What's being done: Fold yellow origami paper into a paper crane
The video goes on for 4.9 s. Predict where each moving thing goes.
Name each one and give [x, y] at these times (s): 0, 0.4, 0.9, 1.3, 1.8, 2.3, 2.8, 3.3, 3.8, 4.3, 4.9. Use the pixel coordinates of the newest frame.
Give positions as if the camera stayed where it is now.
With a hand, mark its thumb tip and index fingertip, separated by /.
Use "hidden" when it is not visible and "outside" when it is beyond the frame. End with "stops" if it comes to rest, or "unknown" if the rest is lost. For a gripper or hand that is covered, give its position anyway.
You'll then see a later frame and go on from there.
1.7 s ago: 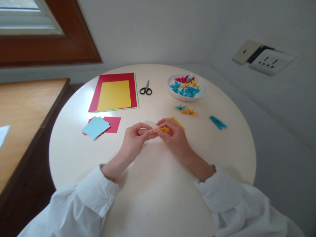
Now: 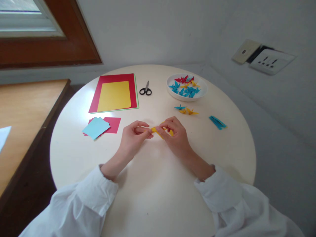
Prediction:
partly folded yellow origami paper: [159, 130] [153, 131] [153, 130] [150, 131] [149, 129] stops

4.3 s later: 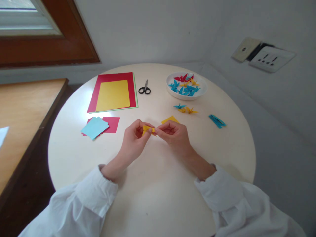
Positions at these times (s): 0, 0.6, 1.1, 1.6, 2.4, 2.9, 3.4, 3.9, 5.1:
partly folded yellow origami paper: [149, 129] [147, 128] [147, 128] [148, 129] [148, 127] [150, 128] [151, 128] [154, 127] [155, 126]
left hand: [154, 129]/[149, 132] [154, 127]/[148, 130] [150, 127]/[146, 130] [150, 127]/[146, 130] [153, 131]/[152, 118] [148, 134]/[154, 120] [151, 135]/[158, 121] [152, 130]/[152, 124] [155, 129]/[151, 123]
right hand: [152, 129]/[158, 132] [156, 126]/[159, 125] [157, 125]/[159, 122] [157, 126]/[158, 123] [156, 126]/[159, 122] [153, 128]/[156, 122] [153, 130]/[155, 122] [156, 127]/[159, 122] [159, 125]/[162, 123]

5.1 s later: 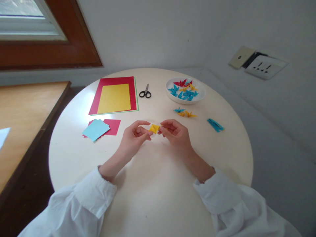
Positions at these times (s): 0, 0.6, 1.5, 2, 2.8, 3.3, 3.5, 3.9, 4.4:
left hand: [155, 131]/[151, 126] [155, 131]/[156, 131] [150, 125]/[153, 130] [149, 125]/[153, 130] [149, 127]/[149, 128] [149, 129]/[151, 130] [149, 128]/[150, 128] [150, 128]/[147, 129] [151, 128]/[147, 128]
right hand: [159, 128]/[161, 126] [157, 129]/[158, 128] [153, 132]/[156, 125] [157, 128]/[158, 123] [157, 128]/[154, 131] [160, 127]/[158, 129] [159, 128]/[159, 131] [158, 129]/[158, 130] [160, 127]/[159, 128]

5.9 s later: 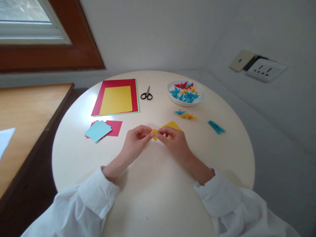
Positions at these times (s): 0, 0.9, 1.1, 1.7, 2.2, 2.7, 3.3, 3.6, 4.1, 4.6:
right hand: [154, 134]/[156, 135] [154, 134]/[157, 130] [154, 135]/[157, 131] [157, 136]/[157, 131] [157, 135]/[157, 131] [153, 136]/[156, 130] [155, 135]/[157, 129] [157, 133]/[158, 130] [158, 131]/[160, 129] [159, 130]/[161, 129]

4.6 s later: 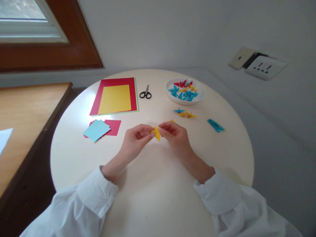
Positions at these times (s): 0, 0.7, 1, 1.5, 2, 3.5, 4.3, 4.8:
left hand: [158, 134]/[155, 132] [152, 131]/[154, 127] [153, 132]/[155, 127] [154, 133]/[155, 127] [154, 131]/[155, 130] [156, 131]/[156, 134] [156, 130]/[155, 133] [154, 128]/[151, 135]
right hand: [158, 129]/[159, 128] [158, 132]/[156, 125] [157, 133]/[156, 125] [158, 133]/[157, 127] [156, 133]/[156, 129] [155, 130]/[158, 130] [152, 133]/[156, 127] [146, 139]/[153, 140]

